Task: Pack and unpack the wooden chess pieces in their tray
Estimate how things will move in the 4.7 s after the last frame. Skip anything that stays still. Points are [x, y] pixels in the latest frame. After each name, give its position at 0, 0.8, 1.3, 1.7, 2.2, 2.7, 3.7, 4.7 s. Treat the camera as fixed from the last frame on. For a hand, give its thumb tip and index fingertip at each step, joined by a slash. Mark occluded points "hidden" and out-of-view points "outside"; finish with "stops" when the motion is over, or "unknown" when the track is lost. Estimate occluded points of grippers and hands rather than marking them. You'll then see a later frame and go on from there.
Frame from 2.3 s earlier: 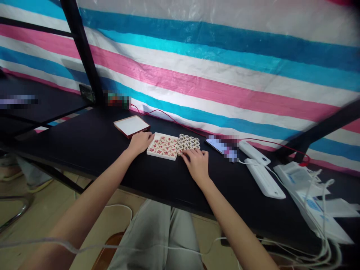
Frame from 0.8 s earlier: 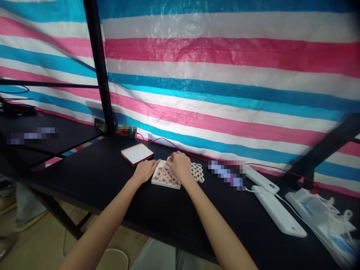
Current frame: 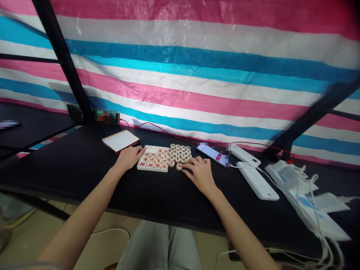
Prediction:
round wooden chess piece: hidden hidden hidden hidden [160, 148] [158, 145] [185, 165] [184, 166]
right hand: [184, 168]/[182, 166] [181, 165]/[181, 166] [180, 166]/[180, 166] [168, 157]/[167, 155] [161, 150]/[160, 150] [161, 147]/[159, 145] [186, 169]/[185, 168] [190, 168]/[185, 164]

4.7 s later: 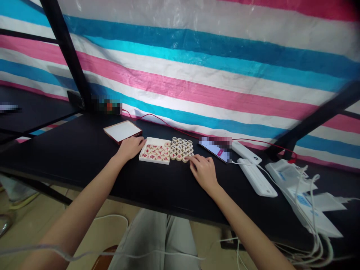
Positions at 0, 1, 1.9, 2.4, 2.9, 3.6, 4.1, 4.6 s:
round wooden chess piece: hidden [166, 141] [164, 137] [195, 164] [192, 162] stops
right hand: [192, 162]/[187, 158] [168, 144]/[166, 142] [167, 139]/[165, 136] [196, 166]/[198, 163] [195, 164]/[193, 163] [195, 162]/[194, 162] [194, 162]/[194, 162] [189, 161]/[186, 160]

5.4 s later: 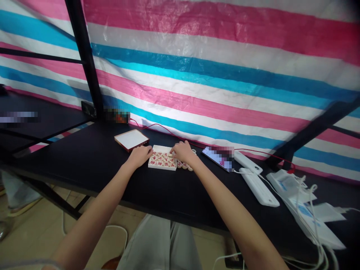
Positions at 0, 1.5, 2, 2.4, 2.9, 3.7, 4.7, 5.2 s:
round wooden chess piece: [173, 154] [180, 171] stops
round wooden chess piece: hidden hidden hidden hidden [172, 163] [182, 164] [185, 171] [185, 171]
right hand: [173, 155]/[171, 154] [183, 172]/[181, 172] [183, 171]/[181, 171] [184, 169]/[182, 167] [173, 165]/[172, 164] [183, 165]/[182, 163] [189, 173]/[188, 172] [188, 172]/[187, 172]

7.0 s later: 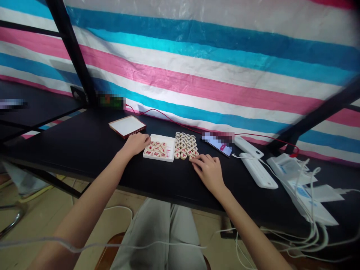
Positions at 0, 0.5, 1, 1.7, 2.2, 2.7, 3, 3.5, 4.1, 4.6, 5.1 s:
round wooden chess piece: hidden hidden hidden hidden hidden hidden hidden hidden hidden [165, 144] [198, 161]
right hand: [195, 163]/[191, 161] [195, 160]/[194, 160] [192, 159]/[193, 159] [180, 158]/[180, 156] [179, 156]/[181, 156] [185, 157]/[186, 154] [189, 158]/[190, 155] [192, 159]/[192, 158] [171, 147]/[169, 145] [164, 145]/[166, 144] [199, 163]/[199, 163]

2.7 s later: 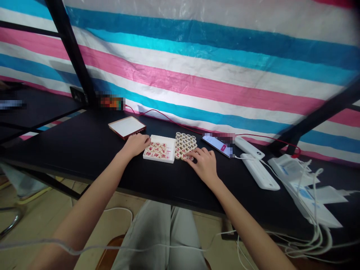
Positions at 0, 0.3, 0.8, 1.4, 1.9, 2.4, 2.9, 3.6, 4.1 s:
round wooden chess piece: hidden hidden hidden hidden [165, 145] [198, 162] stops
right hand: [186, 158]/[187, 156] [190, 160]/[191, 157] [192, 160]/[192, 159] [171, 148]/[169, 146] [164, 146]/[166, 145] [199, 164]/[200, 164] stops

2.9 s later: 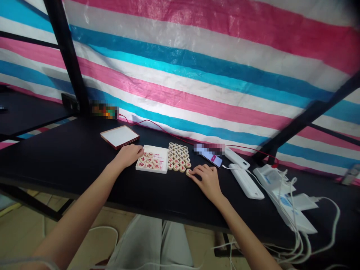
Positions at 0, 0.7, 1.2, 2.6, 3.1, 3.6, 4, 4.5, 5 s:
round wooden chess piece: hidden hidden hidden [156, 163] [172, 173] stops
right hand: [190, 174]/[192, 175] [190, 172]/[191, 173] [191, 172]/[191, 174] [156, 162]/[157, 162] [174, 176]/[174, 175] [173, 175]/[172, 175] [173, 174]/[172, 175] [171, 171]/[170, 171] [156, 172]/[155, 168]

